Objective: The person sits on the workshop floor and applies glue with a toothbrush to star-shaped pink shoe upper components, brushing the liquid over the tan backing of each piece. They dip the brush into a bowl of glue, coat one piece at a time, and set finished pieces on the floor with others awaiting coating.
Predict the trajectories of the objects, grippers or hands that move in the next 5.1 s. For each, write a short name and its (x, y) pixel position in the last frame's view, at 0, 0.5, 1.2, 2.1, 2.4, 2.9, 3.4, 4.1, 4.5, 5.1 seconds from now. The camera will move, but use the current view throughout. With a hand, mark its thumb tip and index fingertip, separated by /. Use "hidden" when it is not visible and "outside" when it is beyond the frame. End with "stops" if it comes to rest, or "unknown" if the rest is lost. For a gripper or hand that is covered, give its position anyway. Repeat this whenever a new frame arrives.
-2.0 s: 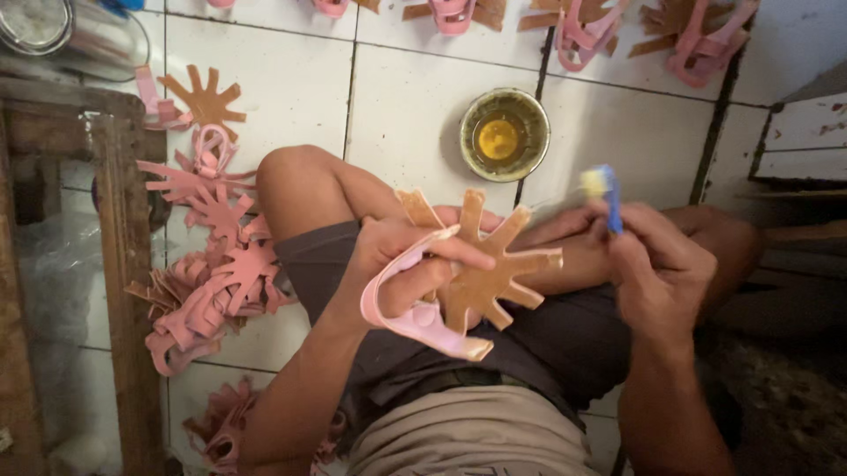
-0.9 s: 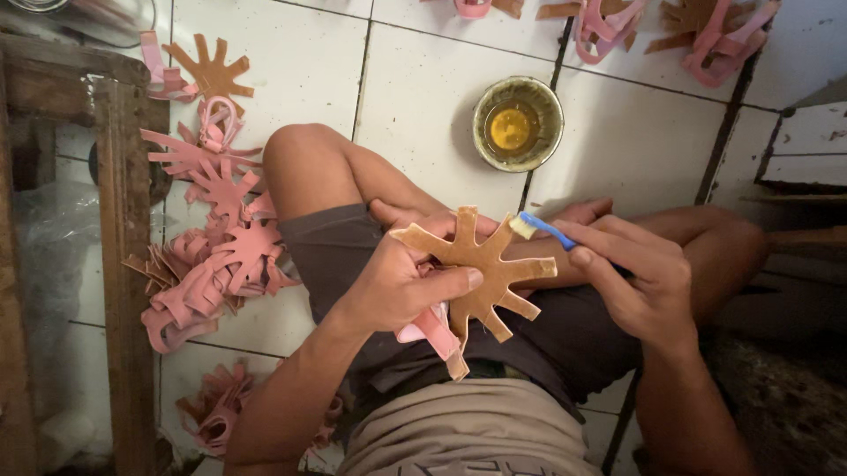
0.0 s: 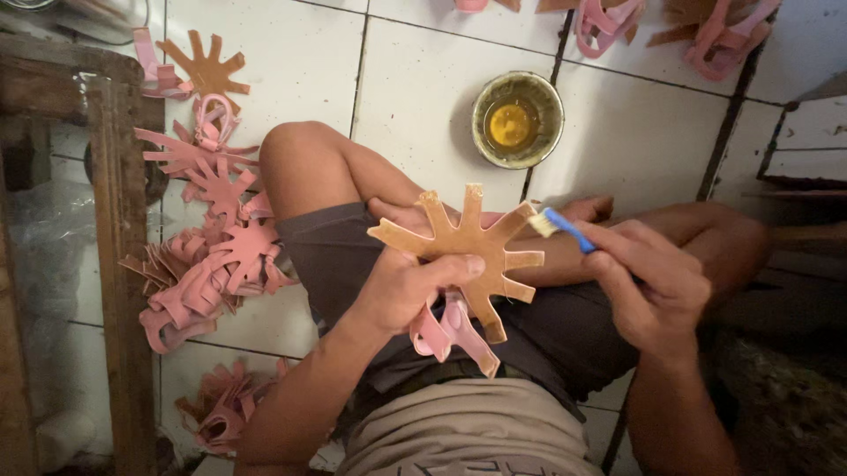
blue toothbrush: (566, 229) (574, 209) (573, 215) (621, 180) (552, 190) (573, 214) (595, 182) (623, 184) (560, 205) (563, 177)
star-shaped pink and tan shoe upper: (466, 258) (465, 253) (474, 239) (465, 229) (462, 231) (458, 219) (453, 215) (454, 206) (446, 198) (443, 191)
left hand: (473, 264)/(492, 233) (470, 256)/(494, 220) (478, 233)/(493, 182) (495, 242)/(505, 214) (489, 246)/(500, 221) (479, 228)/(491, 197) (480, 221)/(488, 188) (479, 221)/(483, 183) (474, 191)/(494, 193) (472, 189)/(485, 163)
right hand: (595, 250)/(591, 225) (599, 233)/(594, 208) (597, 240)/(593, 217) (624, 218)/(609, 188) (578, 221)/(577, 199) (596, 239)/(590, 214) (610, 215)/(609, 193) (635, 212)/(628, 190) (579, 232)/(578, 209) (584, 209)/(587, 188)

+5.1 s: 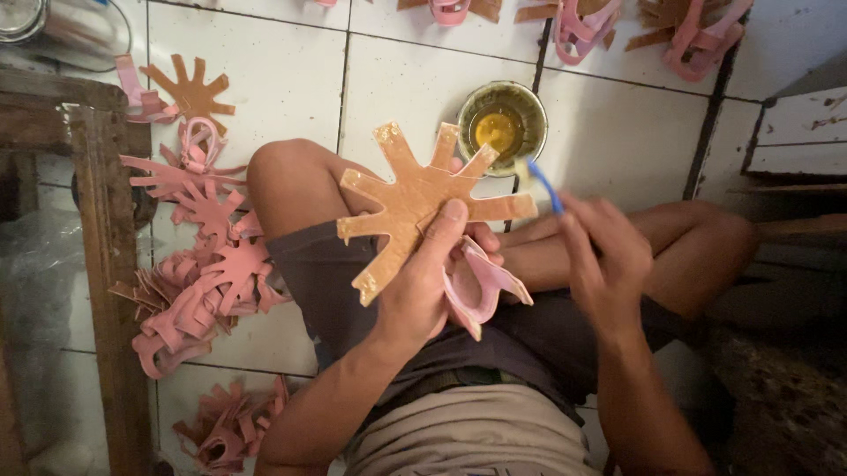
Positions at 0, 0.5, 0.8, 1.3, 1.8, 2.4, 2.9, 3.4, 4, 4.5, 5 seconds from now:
blue toothbrush: (545, 188) (508, 137) (630, 139) (550, 182) (563, 186) (453, 208) outside outside (477, 96) (546, 178) (556, 171)
star-shaped pink and tan shoe upper: (426, 209) (381, 212) (350, 201) (410, 186) (419, 184) (451, 129) outside outside stops
left hand: (454, 207)/(467, 178) (414, 226)/(415, 210) (413, 202)/(378, 142) (489, 200)/(463, 146) (504, 212)/(487, 190) (350, 146)/(382, 124) (317, 76)/(332, 72) (315, 66)/(331, 64) (348, 84)/(355, 86) (373, 113)/(377, 121) (228, 74)/(225, 63)
right hand: (568, 219)/(569, 198) (519, 148)/(521, 147) (644, 157)/(644, 146) (573, 211)/(572, 186) (588, 219)/(590, 198) (432, 207)/(433, 190) outside outside (444, 115)/(442, 103) (512, 184)/(510, 191) (527, 179)/(525, 191)

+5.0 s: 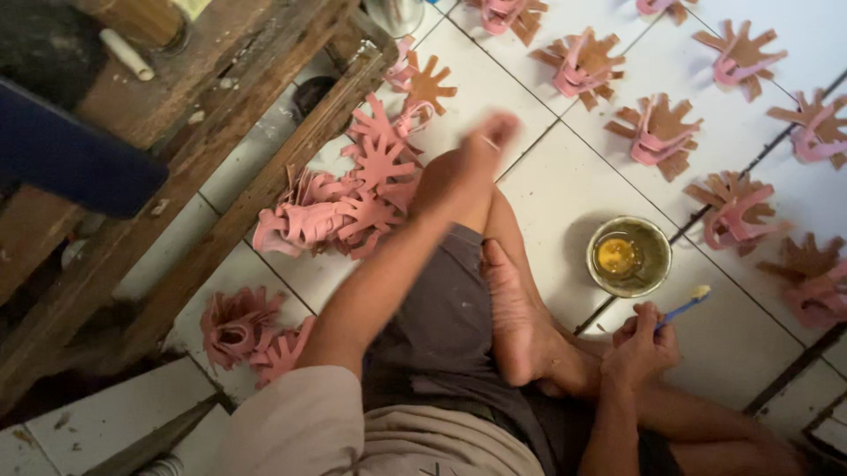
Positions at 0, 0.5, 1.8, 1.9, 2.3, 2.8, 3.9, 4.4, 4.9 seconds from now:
blue toothbrush: (680, 309) (669, 307) (663, 315) (662, 311) (697, 300) (696, 293) (780, 348) (686, 327) (693, 333)
star-shaped pink and tan shoe upper: (393, 123) (418, 123) (534, 335) (533, 336) (539, 323) (544, 289) (558, 318) (553, 341) (553, 347)
left hand: (532, 99)/(533, 91) (426, 102)/(417, 110) (589, 304)/(629, 286) (593, 307)/(637, 284) (590, 295)/(601, 273) (571, 285)/(587, 264) (578, 304)/(616, 284) (584, 318)/(637, 308) (580, 323)/(639, 315)
right hand: (650, 301)/(642, 309) (643, 300)/(634, 306) (672, 343)/(681, 322) (672, 340)/(680, 321) (703, 332)/(707, 315) (700, 321)/(701, 302) (781, 388)/(787, 378) (695, 353)/(708, 331) (703, 364)/(713, 342)

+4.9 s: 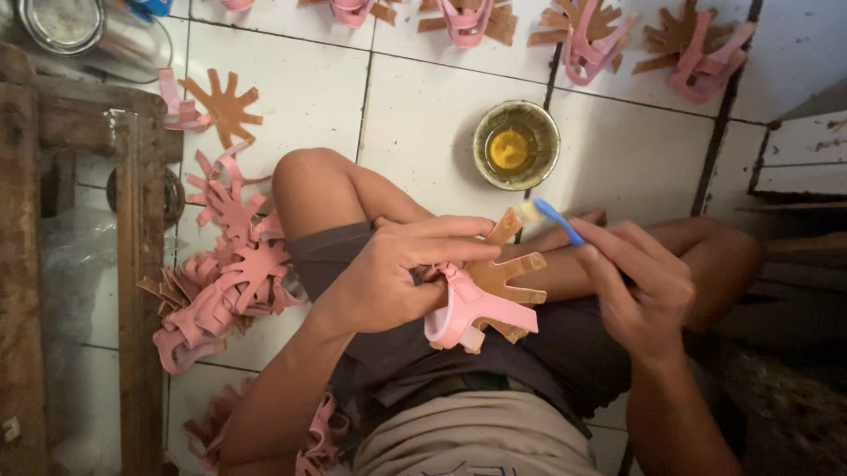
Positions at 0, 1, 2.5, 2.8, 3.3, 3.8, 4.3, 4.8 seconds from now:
blue toothbrush: (559, 222) (639, 198) (574, 217) (581, 224) (571, 236) (565, 239) (560, 211) (565, 236)
star-shaped pink and tan shoe upper: (480, 287) (478, 274) (490, 284) (494, 274) (502, 296) (468, 278) (469, 276) (466, 269)
left hand: (449, 287)/(489, 250) (464, 294)/(491, 255) (483, 304)/(507, 255) (493, 306)/(514, 256) (492, 308)/(510, 288) (471, 283)/(492, 239) (475, 279)/(493, 231) (480, 278)/(499, 236)
right hand: (583, 247)/(578, 222) (655, 232)/(649, 209) (617, 240)/(615, 220) (567, 251)/(563, 240) (542, 261)/(542, 253) (590, 262)/(585, 239) (592, 236)/(587, 214) (591, 260)/(582, 233)

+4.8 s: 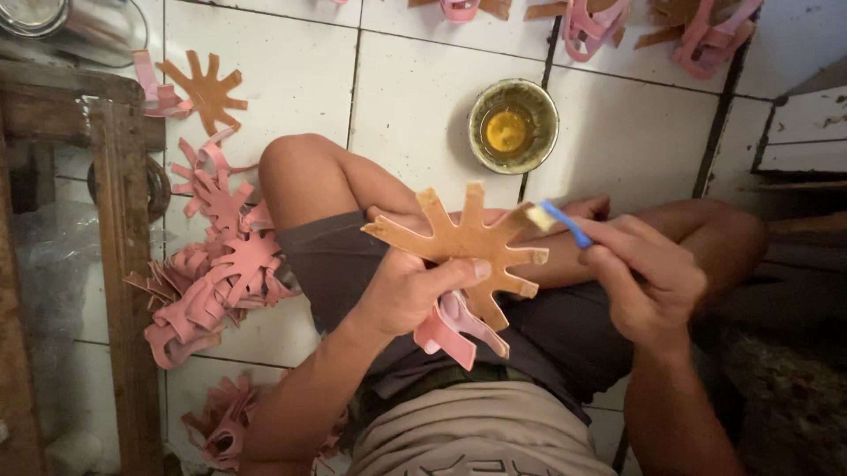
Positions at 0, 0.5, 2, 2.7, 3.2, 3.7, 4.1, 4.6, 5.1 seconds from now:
blue toothbrush: (566, 223) (574, 222) (570, 218) (550, 186) (532, 134) (590, 203) (564, 198) (615, 177) (523, 211)
star-shaped pink and tan shoe upper: (463, 260) (463, 256) (452, 223) (449, 224) (393, 195) (451, 178) (440, 190) (442, 206) (400, 188)
left hand: (477, 269)/(497, 225) (475, 263)/(493, 220) (446, 207)/(465, 190) (438, 218)/(450, 196) (406, 194)/(421, 206) (473, 175)/(487, 191) (463, 187)/(481, 199) (465, 218)/(473, 209) (469, 214)/(457, 193)
right hand: (594, 248)/(585, 220) (597, 240)/(591, 212) (593, 239)/(586, 216) (575, 216)/(570, 196) (552, 154)/(550, 144) (606, 233)/(606, 211) (584, 226)/(583, 204) (626, 207)/(618, 190) (546, 232)/(547, 209)

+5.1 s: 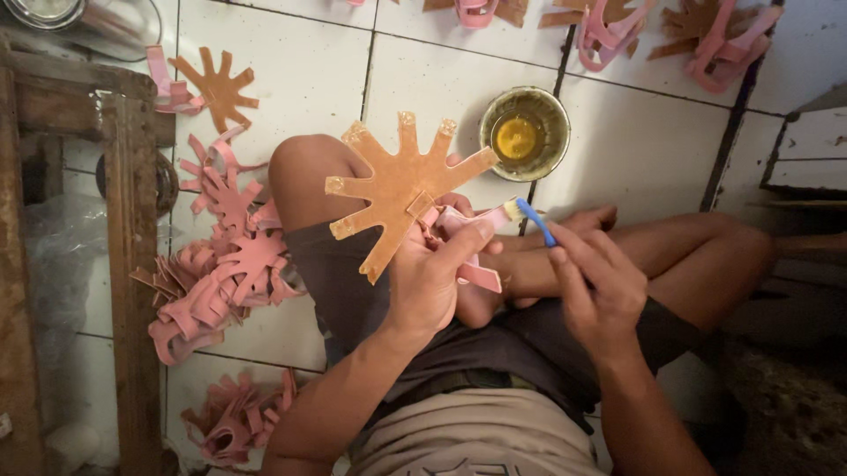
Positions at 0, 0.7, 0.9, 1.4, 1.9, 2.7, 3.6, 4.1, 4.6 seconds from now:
blue toothbrush: (536, 222) (592, 194) (593, 206) (545, 205) (597, 195) (542, 225) (561, 225) (534, 286) (661, 237)
star-shaped pink and tan shoe upper: (414, 196) (426, 195) (431, 199) (440, 198) (424, 188) (421, 198) (420, 193) (513, 185) (640, 139)
left hand: (484, 224)/(472, 202) (475, 222)/(477, 210) (454, 205)/(478, 181) (465, 214)/(489, 201) (459, 218)/(475, 189) (494, 219)/(481, 204) (484, 216)/(479, 206) (527, 194)/(536, 194) (573, 224)/(580, 182)
right hand: (559, 244)/(561, 221) (605, 222)/(602, 203) (608, 232)/(601, 217) (566, 228)/(567, 206) (614, 222)/(608, 205) (563, 249)/(565, 228) (583, 247)/(578, 229) (529, 273)/(546, 239) (654, 237)/(663, 209)

